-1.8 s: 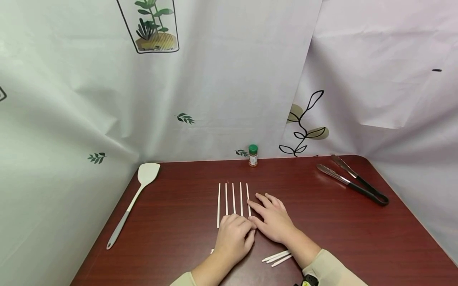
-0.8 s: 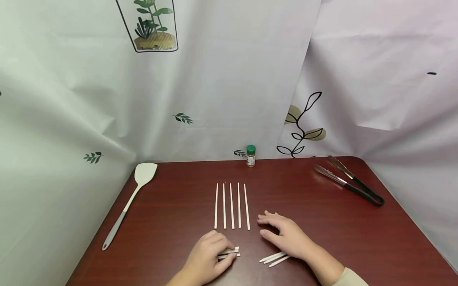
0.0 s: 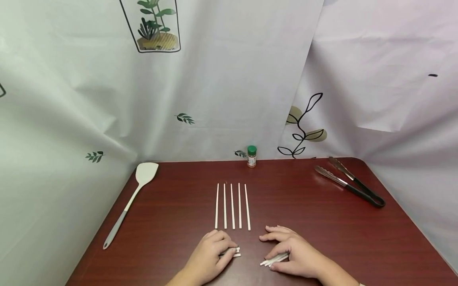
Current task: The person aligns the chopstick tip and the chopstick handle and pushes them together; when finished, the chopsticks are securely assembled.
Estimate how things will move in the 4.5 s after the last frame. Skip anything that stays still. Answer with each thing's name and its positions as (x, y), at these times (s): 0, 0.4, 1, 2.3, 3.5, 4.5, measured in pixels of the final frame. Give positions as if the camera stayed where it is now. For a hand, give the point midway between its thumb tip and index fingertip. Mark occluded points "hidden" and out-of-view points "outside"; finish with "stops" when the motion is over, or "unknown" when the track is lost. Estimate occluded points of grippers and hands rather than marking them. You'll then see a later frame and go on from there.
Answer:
white chopstick tip: (274, 259) (275, 258) (276, 260) (271, 247) (261, 256) (263, 254)
white chopstick handle: (230, 250) (230, 251) (229, 253) (232, 253) (237, 254) (238, 256)
left hand: (234, 253) (234, 256) (234, 258) (239, 259) (242, 262) (243, 262)
right hand: (265, 269) (265, 269) (267, 272) (258, 251) (250, 262) (252, 261)

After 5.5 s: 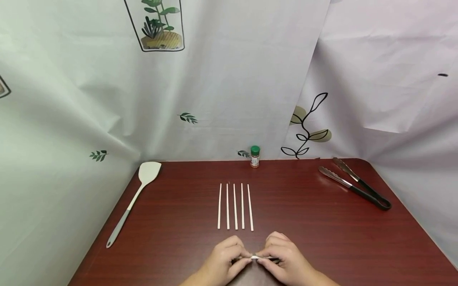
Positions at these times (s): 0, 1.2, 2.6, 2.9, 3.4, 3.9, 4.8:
white chopstick tip: (269, 258) (280, 224) (269, 204) (265, 205) (265, 205) (262, 206) (260, 201)
white chopstick handle: (245, 257) (260, 242) (272, 236) (270, 236) (269, 233) (267, 232) (263, 222)
left hand: (249, 263) (254, 259) (275, 249) (272, 249) (270, 244) (268, 243) (265, 235)
right hand: (253, 263) (278, 224) (269, 199) (262, 208) (261, 211) (260, 213) (259, 215)

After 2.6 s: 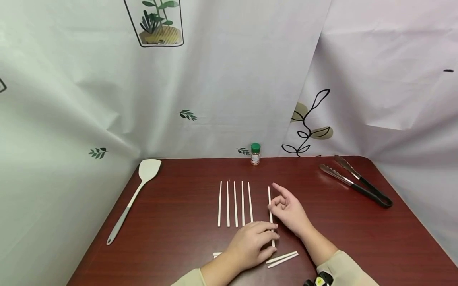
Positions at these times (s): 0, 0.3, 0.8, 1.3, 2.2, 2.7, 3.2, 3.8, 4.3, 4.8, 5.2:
white chopstick tip: (270, 202) (266, 203) (266, 203) (263, 204) (261, 199) (260, 197) stops
white chopstick handle: (273, 234) (271, 234) (269, 231) (268, 230) (263, 220) stops
white chopstick handle: (218, 253) (218, 253) (218, 253) (218, 253) (218, 253) (218, 253) (218, 253) (218, 253) (218, 253) (218, 253) (230, 250)
left hand: (275, 248) (272, 247) (270, 242) (269, 241) (265, 233) (264, 231) (264, 230) (267, 234) (258, 240) (243, 248) (238, 249)
right hand: (269, 197) (262, 206) (261, 209) (260, 211) (259, 213) (259, 213) (259, 213) (267, 211) (272, 226) (273, 259) (273, 276)

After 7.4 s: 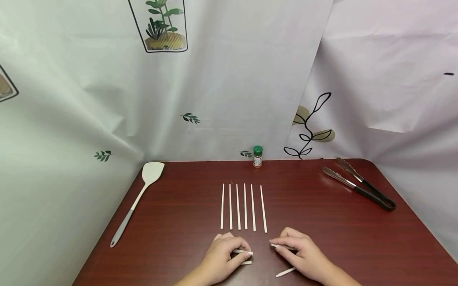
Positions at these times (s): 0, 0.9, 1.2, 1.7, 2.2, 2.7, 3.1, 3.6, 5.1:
white chopstick tip: (284, 248) (278, 259) (277, 260) (277, 260) (276, 259) (275, 256) (277, 256) (276, 257) (284, 216)
white chopstick handle: (241, 252) (251, 252) (251, 254) (251, 254) (252, 255) (253, 254) (254, 255) (253, 257) (276, 246)
left hand: (248, 258) (252, 259) (254, 262) (254, 261) (254, 263) (255, 262) (258, 261) (257, 263) (279, 262)
right hand: (272, 251) (263, 264) (261, 263) (262, 265) (261, 266) (263, 261) (263, 263) (261, 264) (283, 210)

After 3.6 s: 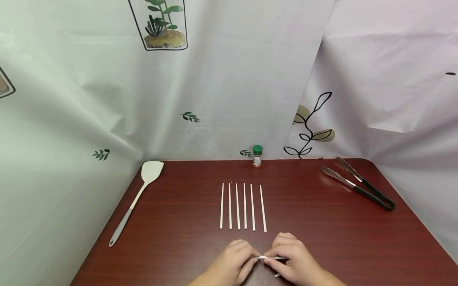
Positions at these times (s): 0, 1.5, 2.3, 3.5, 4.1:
white chopstick tip: (276, 257) (284, 216) (276, 213) (269, 201) (268, 199)
white chopstick handle: (253, 257) (275, 246) (279, 246) (272, 222) (273, 223)
left hand: (257, 263) (278, 262) (280, 257) (273, 240) (273, 243)
right hand: (260, 264) (282, 210) (273, 213) (267, 217) (268, 215)

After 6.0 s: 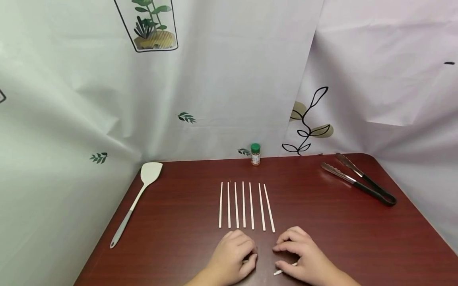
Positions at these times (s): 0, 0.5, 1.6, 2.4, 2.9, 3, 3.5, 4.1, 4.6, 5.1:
white chopstick tip: (288, 268) (287, 271) (286, 254) (283, 258) (283, 260) stops
white chopstick handle: hidden (240, 261) (248, 253) (258, 259) (259, 260) (259, 260) (258, 259) (257, 260) (256, 263) (256, 264)
left hand: (253, 258) (241, 265) (247, 257) (255, 263) (256, 264) (256, 264) (256, 264) (256, 265) (258, 269) (258, 270)
right hand: (272, 262) (274, 282) (271, 258) (267, 263) (267, 265) (267, 266) (267, 266) (268, 267) stops

